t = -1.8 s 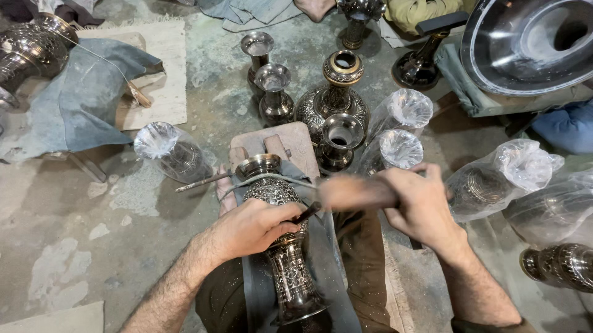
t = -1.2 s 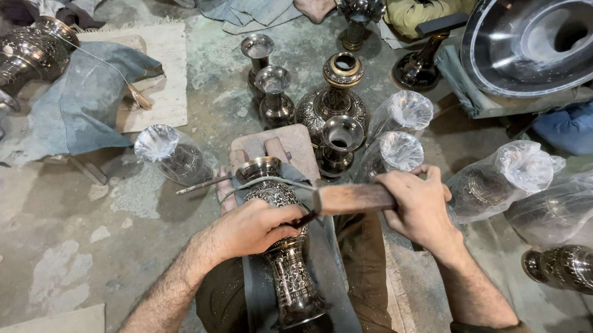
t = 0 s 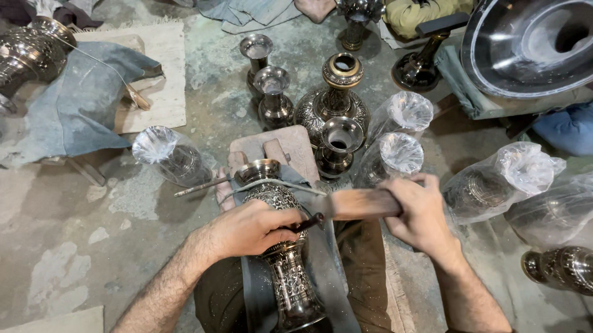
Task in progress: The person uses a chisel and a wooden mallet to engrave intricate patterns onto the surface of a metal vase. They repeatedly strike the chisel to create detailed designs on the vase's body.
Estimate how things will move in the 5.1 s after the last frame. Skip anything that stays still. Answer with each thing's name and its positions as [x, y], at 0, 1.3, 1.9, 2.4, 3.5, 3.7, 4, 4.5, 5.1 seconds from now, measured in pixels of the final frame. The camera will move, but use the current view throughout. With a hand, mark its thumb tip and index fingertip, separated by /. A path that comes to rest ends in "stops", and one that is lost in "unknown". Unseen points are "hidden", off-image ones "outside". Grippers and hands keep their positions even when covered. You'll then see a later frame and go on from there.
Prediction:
wooden mallet: [374, 203] [356, 218] [366, 200] [362, 200] [352, 178] [357, 176] [366, 170] [367, 172] [345, 160]
dark metal chisel: [309, 223] [290, 221] [292, 224] [285, 212] [287, 216] [287, 215] [289, 216] [291, 215] [284, 207]
left hand: [295, 240]/[300, 227] [285, 242]/[292, 225] [286, 238]/[290, 219] [285, 232]/[287, 216] [286, 234]/[283, 214] [287, 234]/[285, 213] [288, 235]/[287, 218] [288, 235]/[291, 216] [282, 228]/[282, 210]
right hand: [388, 212]/[385, 184] [369, 228]/[359, 208] [384, 211]/[372, 183] [376, 210]/[366, 190] [366, 186]/[356, 167] [371, 186]/[358, 159] [377, 183]/[360, 160] [383, 184]/[367, 160] [360, 180]/[348, 156]

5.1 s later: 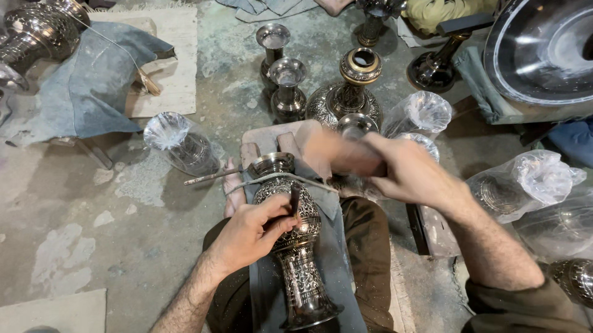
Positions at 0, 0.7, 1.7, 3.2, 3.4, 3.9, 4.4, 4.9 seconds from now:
wooden mallet: [359, 157] [353, 212] [381, 191] [404, 189] [366, 201] [369, 195] [399, 172] [383, 190]
dark metal chisel: [295, 202] [320, 203] [323, 205] [328, 204] [323, 197] [315, 200] [316, 206] [318, 207]
left hand: [292, 223]/[293, 205] [309, 223]/[317, 205] [309, 223]/[319, 204] [309, 220]/[328, 208] [309, 217]/[326, 201] [304, 220]/[314, 198] [302, 225]/[314, 208] [303, 226]/[318, 209]
right hand: [373, 179]/[363, 154] [354, 227]/[357, 207] [381, 205]/[385, 191] [386, 207]/[394, 194] [374, 222]/[374, 202] [368, 218]/[372, 199] [374, 200]/[381, 176] [380, 203]/[385, 185]

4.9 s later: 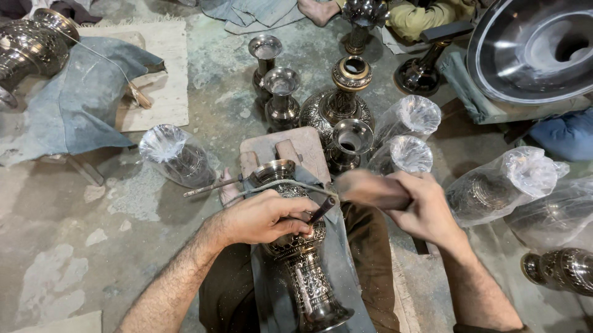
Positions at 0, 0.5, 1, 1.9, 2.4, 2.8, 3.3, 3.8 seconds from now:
wooden mallet: [382, 192] [381, 194] [403, 188] [381, 187] [357, 225] [381, 217] [394, 222] [391, 228]
dark metal chisel: [321, 212] [322, 212] [325, 212] [327, 207] [308, 221] [312, 226] [314, 229] [319, 229]
left hand: [306, 232]/[320, 214] [306, 230]/[321, 212] [306, 230]/[326, 213] [309, 229]/[328, 211] [305, 241]/[313, 227] [303, 242]/[311, 226] [305, 244]/[314, 229] [304, 244]/[319, 227]
right hand: [379, 205]/[383, 188] [387, 207]/[389, 194] [392, 204]/[393, 191] [379, 201]/[386, 183] [354, 253]/[359, 223] [376, 252]/[378, 212] [387, 260]/[390, 228] [384, 262]/[393, 241]

